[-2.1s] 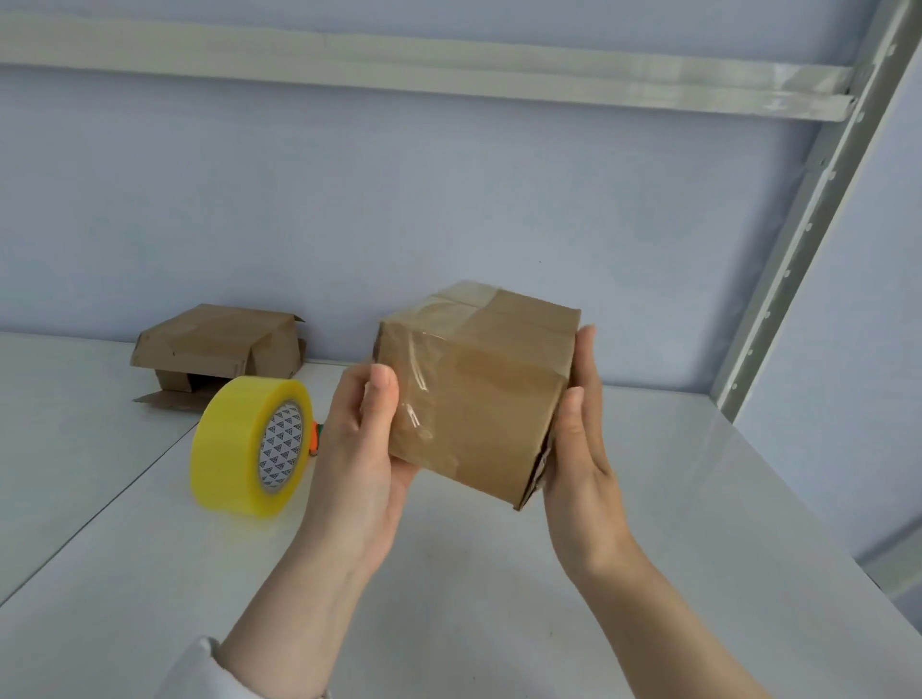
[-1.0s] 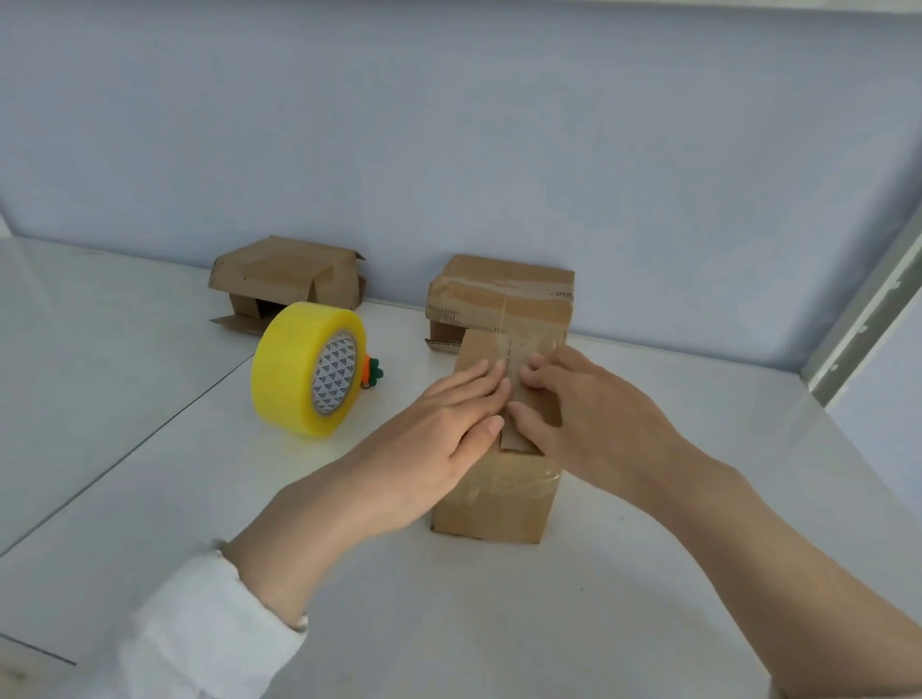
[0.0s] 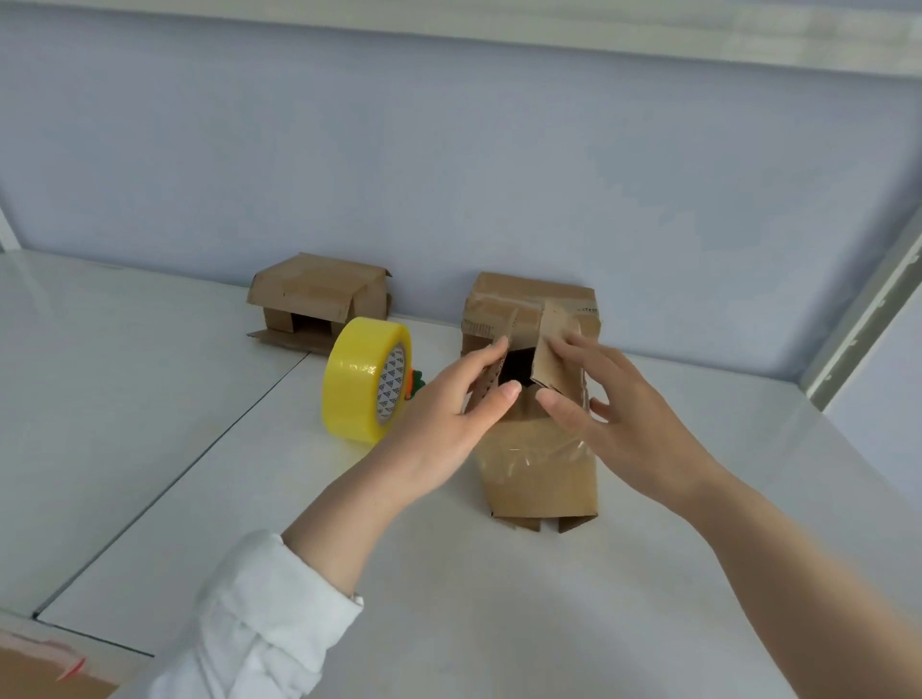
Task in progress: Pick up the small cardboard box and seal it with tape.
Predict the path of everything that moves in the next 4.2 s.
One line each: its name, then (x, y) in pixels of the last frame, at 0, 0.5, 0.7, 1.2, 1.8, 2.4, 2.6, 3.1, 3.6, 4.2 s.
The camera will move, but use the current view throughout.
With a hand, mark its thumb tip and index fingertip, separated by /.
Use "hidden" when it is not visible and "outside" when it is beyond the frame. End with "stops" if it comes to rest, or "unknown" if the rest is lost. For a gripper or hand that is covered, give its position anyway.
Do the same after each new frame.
small cardboard box with black mark: (537, 425) (606, 444) (606, 444) (606, 444) (606, 444) (606, 444) (606, 444) (606, 444) (616, 439) (613, 434)
yellow tape roll: (367, 380) (367, 380) (356, 390) (318, 460) (316, 460) (358, 462) (417, 482) (441, 490) (397, 456) (401, 458)
orange carrot-shaped cutter: (413, 383) (413, 383) (413, 383) (365, 373) (359, 342) (635, 570) (700, 605) (699, 591) stops
left hand: (523, 375)/(513, 331) (403, 334)/(401, 306) (366, 375)/(365, 371) (315, 374)/(334, 359) (341, 373)/(320, 387) (384, 368)/(359, 383) (425, 382)/(411, 397) (429, 385)/(422, 401) (391, 354)/(385, 373) (401, 355)/(395, 375)
right hand: (537, 392)/(539, 330) (499, 439)/(494, 381) (451, 352)/(455, 325) (332, 345)/(329, 356) (343, 330)/(356, 320) (629, 541)/(628, 542) (697, 580)/(691, 575) (523, 550)/(539, 432) (563, 467)/(557, 462) (586, 503)/(577, 479)

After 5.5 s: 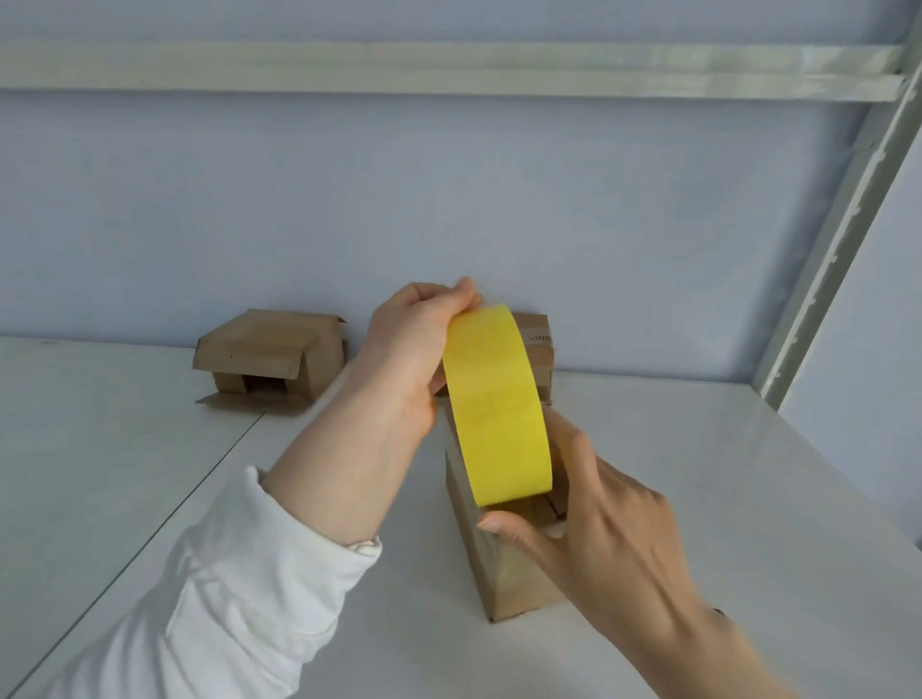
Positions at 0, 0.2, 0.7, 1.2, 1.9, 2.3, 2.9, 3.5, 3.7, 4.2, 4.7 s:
small cardboard box with black mark: (511, 530) (522, 523) (518, 506) (510, 507) (509, 509) (513, 505) (503, 504) (526, 538) (525, 532) (491, 460) (468, 428)
yellow tape roll: (497, 405) (517, 406) (514, 375) (533, 378) (527, 376) (523, 373) (620, 505) (640, 679) (637, 677) (544, 343) (486, 299)
left hand: (477, 282)/(467, 297) (500, 287)/(478, 283) (464, 352)/(465, 346) (488, 379)/(489, 368) (489, 380)/(483, 402) (492, 390)/(488, 406) (504, 379)/(500, 390) (533, 413)/(536, 392) (518, 573)/(545, 431) (485, 374)/(485, 360) (524, 427)/(444, 296)
right hand: (481, 495)/(525, 408) (497, 481)/(527, 448) (498, 435)/(530, 383) (561, 380)/(546, 356) (545, 369)/(533, 353) (535, 383)/(532, 350) (642, 407)/(635, 332) (666, 601)/(618, 502) (659, 594)/(607, 504) (535, 298)/(509, 283) (471, 231)/(458, 249)

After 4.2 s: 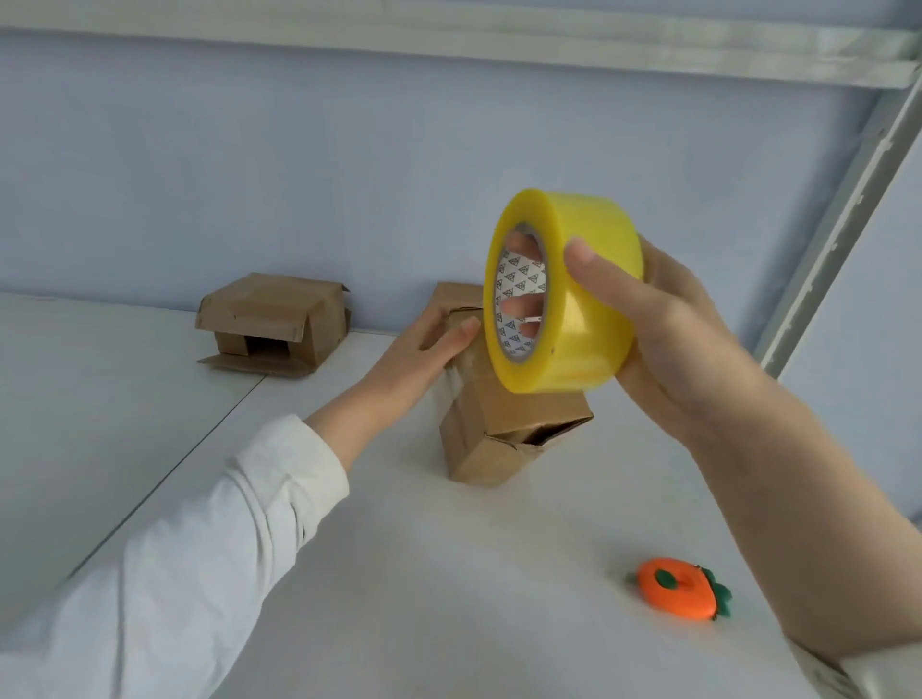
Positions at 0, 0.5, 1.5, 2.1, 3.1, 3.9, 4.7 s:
small cardboard box with black mark: (504, 404) (487, 377) (483, 381) (498, 426) (475, 426) (491, 425) (492, 425)
yellow tape roll: (562, 291) (500, 257) (560, 418) (547, 324) (529, 360) (550, 516) (581, 571)
left hand: (494, 333)/(493, 322) (530, 388)/(455, 257) (510, 374)/(483, 295) (484, 362)/(487, 368) (439, 334)/(447, 340) (520, 360)/(509, 330) (549, 422)/(517, 352)
right hand: (558, 243)/(528, 234) (490, 185)/(474, 206) (548, 377)/(563, 317) (551, 224)/(494, 285) (548, 282)/(510, 341) (556, 479)/(528, 503) (652, 610)/(555, 556)

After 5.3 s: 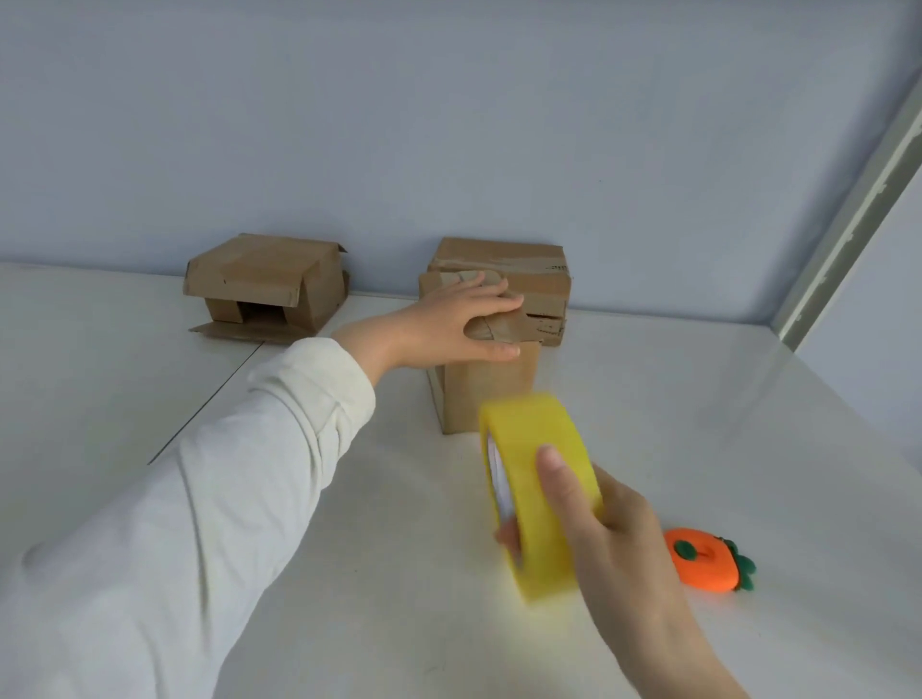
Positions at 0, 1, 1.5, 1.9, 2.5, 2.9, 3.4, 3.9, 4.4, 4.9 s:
yellow tape roll: (537, 494) (526, 506) (536, 521) (546, 536) (554, 528) (555, 524) (552, 521) (547, 525) (545, 525) (547, 545)
orange carrot-shaped cutter: (706, 561) (706, 561) (675, 453) (545, 366) (518, 375) (527, 374) (540, 372) (554, 363) (592, 321) (501, 317)
left hand: (518, 350)/(524, 294) (557, 404)/(525, 423) (548, 405)/(557, 445) (512, 396)/(517, 415) (496, 408)/(502, 423) (490, 409)/(495, 427) (489, 408)/(490, 422) (491, 407)/(496, 420) (495, 406)/(495, 427) (516, 402)/(518, 425)
right hand: (542, 435)/(512, 496) (639, 490)/(644, 445) (619, 457)/(630, 426) (506, 378)/(493, 352) (496, 398)/(476, 374) (505, 395)/(487, 372) (516, 396)/(500, 371) (533, 385)/(517, 362) (556, 329)/(567, 302) (485, 367)/(471, 311)

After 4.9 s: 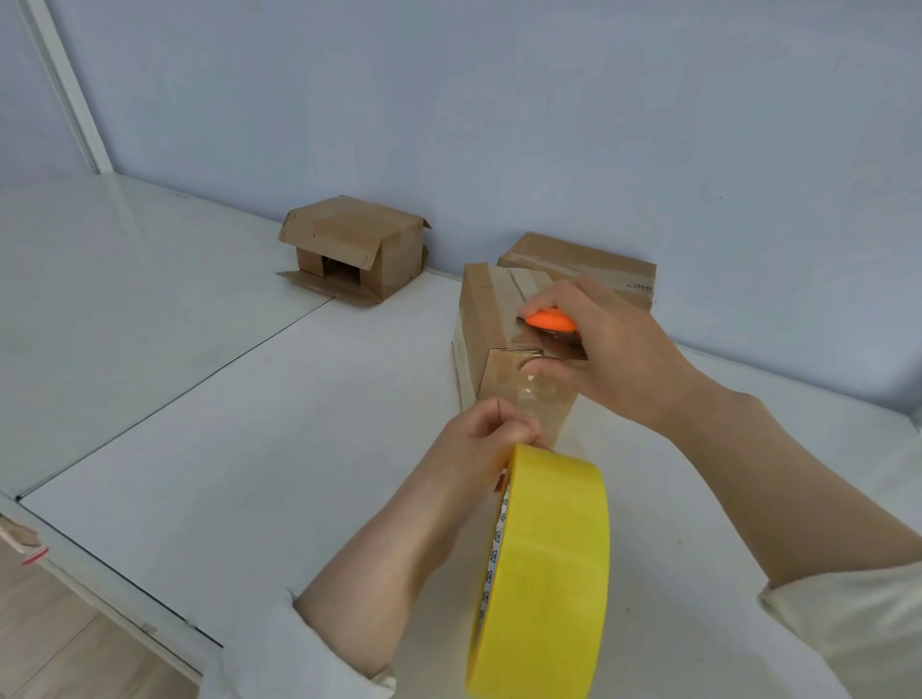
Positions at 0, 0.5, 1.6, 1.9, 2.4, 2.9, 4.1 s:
small cardboard box with black mark: (516, 353) (516, 353) (516, 353) (516, 353) (542, 400) (604, 458) (641, 508)
yellow tape roll: (540, 576) (533, 570) (345, 399) (358, 389) (373, 335) stops
orange carrot-shaped cutter: (552, 321) (563, 352) (408, 327) (408, 313) (416, 324) (423, 334) (423, 334)
left hand: (540, 414)/(532, 438) (536, 384)/(534, 417) (340, 301)/(297, 223) (365, 270)/(374, 292) (539, 276)/(545, 272) (670, 343)/(664, 342) (579, 407)/(596, 415)
right hand: (523, 370)/(522, 308) (510, 402)/(513, 315) (360, 268)/(368, 301) (491, 290)/(504, 270) (616, 401)/(582, 345) (690, 369)/(672, 337) (831, 502)/(708, 496)

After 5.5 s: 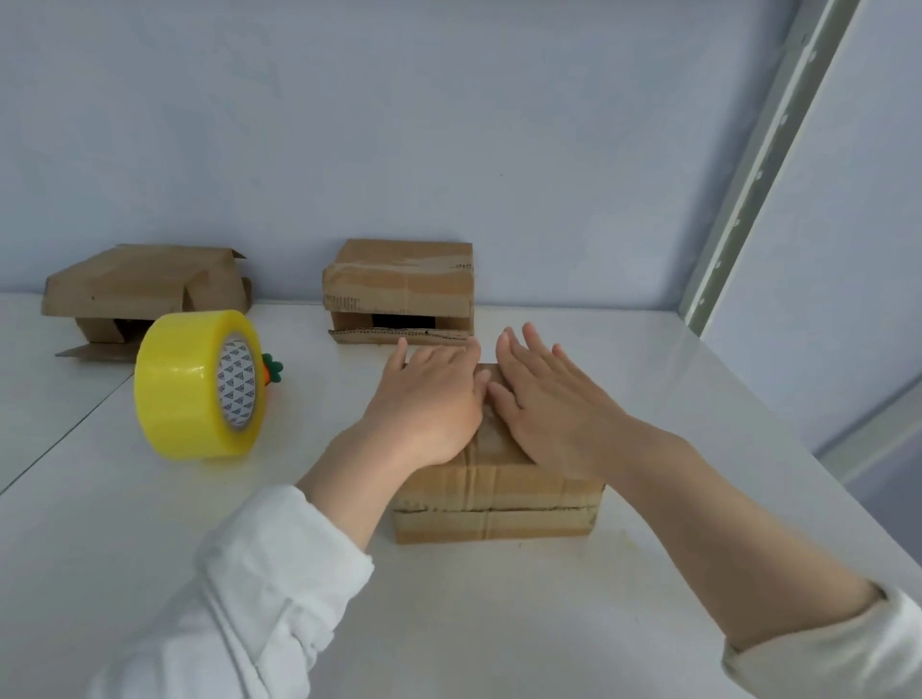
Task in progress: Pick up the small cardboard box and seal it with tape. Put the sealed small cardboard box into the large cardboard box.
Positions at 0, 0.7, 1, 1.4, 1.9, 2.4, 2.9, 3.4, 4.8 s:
small cardboard box with black mark: (494, 458) (499, 442) (499, 441) (509, 440) (623, 512) outside hidden hidden outside
left hand: (479, 361)/(473, 326) (391, 367)/(405, 347) (366, 361)/(391, 346) (447, 376)/(420, 360) (527, 480)/(537, 377) outside unknown
right hand: (491, 374)/(502, 327) (596, 355)/(539, 345) (635, 365)/(578, 353) (587, 411)/(575, 357) (779, 523)/(727, 441) unknown

